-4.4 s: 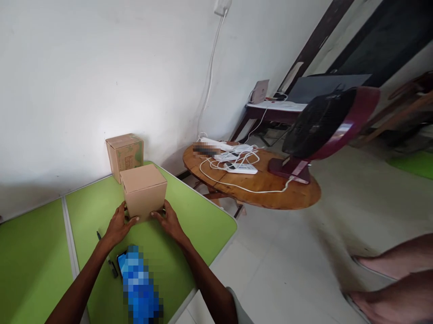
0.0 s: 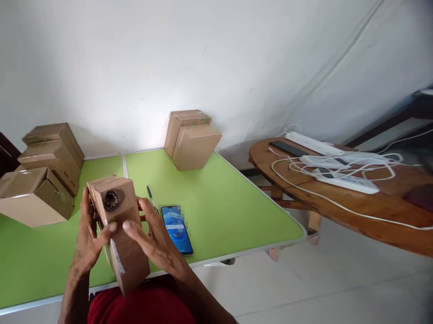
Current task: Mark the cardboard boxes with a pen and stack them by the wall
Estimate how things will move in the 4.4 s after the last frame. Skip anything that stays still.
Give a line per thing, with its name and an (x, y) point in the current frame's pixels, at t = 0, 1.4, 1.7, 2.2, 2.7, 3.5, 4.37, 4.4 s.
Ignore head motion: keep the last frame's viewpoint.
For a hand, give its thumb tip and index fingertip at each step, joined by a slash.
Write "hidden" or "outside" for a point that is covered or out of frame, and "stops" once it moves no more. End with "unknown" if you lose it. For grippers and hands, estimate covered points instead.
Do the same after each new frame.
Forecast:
long cardboard box with round hole and white label: (120, 232) (105, 238) (105, 238) (116, 237) (121, 238) stops
pen: (152, 200) (152, 200) (151, 192) (159, 190) (164, 209) hidden hidden hidden
left hand: (117, 220)/(89, 185) (90, 216)/(81, 193) (92, 216)/(81, 194) (112, 227)/(90, 197) (121, 229)/(95, 195) (118, 224)/(96, 195) (124, 226)/(99, 195) (123, 226)/(99, 196)
right hand: (120, 223)/(123, 199) (128, 201)/(130, 192) (147, 197)/(149, 193) (159, 181)/(159, 188) (159, 204)/(152, 215) (192, 220)/(187, 212) (134, 216)/(128, 211) (133, 217)/(127, 212)

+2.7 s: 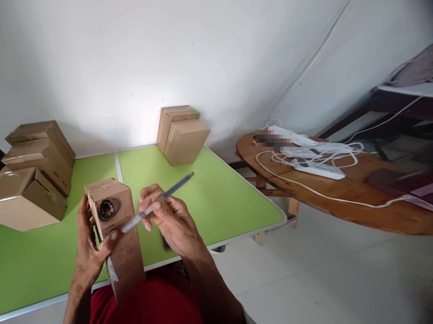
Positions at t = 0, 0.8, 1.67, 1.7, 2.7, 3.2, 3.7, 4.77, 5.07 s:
long cardboard box with round hole and white label: (117, 236) (117, 237) (119, 237) (119, 237) (114, 236) (108, 234) (108, 234) (111, 255) (110, 255)
pen: (158, 202) (216, 224) (149, 214) (149, 214) (173, 192) (136, 209) (139, 205) stops
smartphone: (166, 241) (166, 241) (166, 241) (166, 241) (166, 241) (166, 241) (170, 220) hidden (169, 248)
left hand: (116, 227)/(88, 194) (113, 223)/(89, 194) (119, 224)/(92, 195) (119, 224)/(92, 195) (109, 223)/(87, 195) (101, 220)/(88, 198) (103, 221)/(89, 196) (109, 231)/(89, 197) (105, 233)/(89, 199)
right hand: (153, 200)/(146, 211) (185, 213)/(180, 205) (129, 213)/(123, 209) (128, 214)/(122, 210) (148, 185)/(142, 182) (136, 206)/(131, 207) (158, 227)/(170, 215) (148, 252)/(125, 215) unknown

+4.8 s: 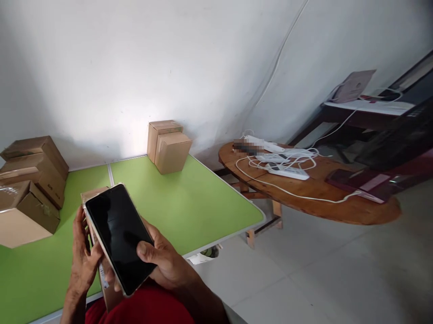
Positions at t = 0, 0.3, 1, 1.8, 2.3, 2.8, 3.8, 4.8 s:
long cardboard box with round hole and white label: (105, 261) (103, 260) (110, 246) (104, 247) (130, 216) (186, 193) (185, 153) (176, 160)
cardboard box with torn corner: (26, 213) (26, 213) (26, 213) (26, 213) (26, 213) (26, 213) (26, 213) (21, 224)
smartphone: (120, 238) (147, 231) (161, 227) stops
left hand: (103, 236)/(84, 206) (99, 238)/(84, 209) (104, 230)/(84, 205) (91, 232)/(88, 208) (101, 236)/(101, 207) (177, 211)/(164, 177) (177, 166)/(171, 162) outside

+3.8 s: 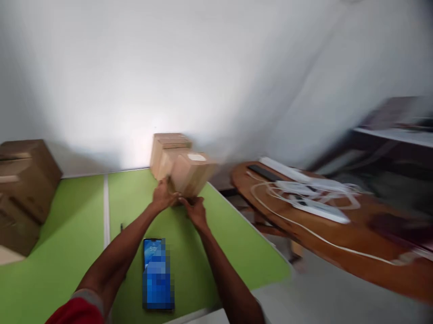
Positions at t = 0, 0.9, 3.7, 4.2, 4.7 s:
cardboard box with torn corner: (15, 234) outside hidden (84, 243) (80, 243)
left hand: (180, 187)/(174, 181) outside unknown
right hand: (177, 197)/(185, 200) (73, 255)/(80, 248) unknown

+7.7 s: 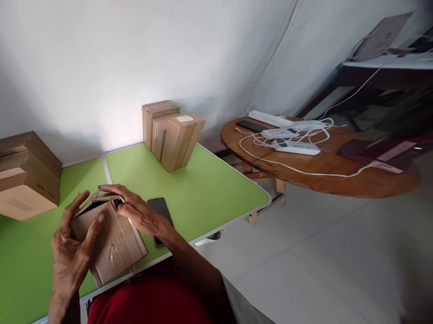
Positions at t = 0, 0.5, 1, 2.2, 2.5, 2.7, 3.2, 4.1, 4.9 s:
cardboard box with torn corner: (112, 238) (118, 237) (116, 237) (98, 236) (99, 239) (100, 241) (98, 240) (111, 240) (113, 241)
pen: (130, 215) (130, 215) (130, 215) (130, 215) (130, 215) (129, 205) (134, 198) (150, 215) (165, 210)
left hand: (101, 211)/(88, 195) (111, 214)/(103, 205) (110, 212)/(100, 207) (85, 209)/(78, 206) unknown
right hand: (114, 208)/(96, 191) (122, 200)/(116, 198) (116, 201)/(111, 202) (175, 213)/(174, 217) (141, 214)/(133, 211) (131, 207)/(127, 207) (140, 189)/(137, 192) (119, 215)/(114, 213) (135, 212)/(135, 222)

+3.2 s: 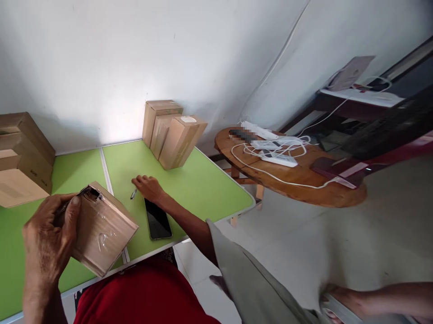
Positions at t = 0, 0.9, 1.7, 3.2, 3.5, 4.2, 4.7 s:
cardboard box with torn corner: (100, 229) (115, 229) (116, 230) (114, 235) (111, 235) (97, 249) (98, 260)
pen: (135, 191) (167, 204) (178, 200) (134, 197) stops
smartphone: (158, 218) (158, 218) (158, 218) (153, 213) (151, 225) (129, 227) (120, 233)
left hand: (77, 201)/(80, 202) (103, 198)/(105, 199) (99, 199)/(101, 202) (97, 203)/(98, 204) (90, 203)/(92, 206) (86, 205)/(87, 210) (89, 207)/(91, 211)
right hand: (138, 184)/(134, 186) (129, 204)/(123, 201) (144, 202)/(143, 212) (146, 227)/(157, 213) (147, 227)/(150, 225) (153, 232)/(121, 211) (139, 237)/(115, 212)

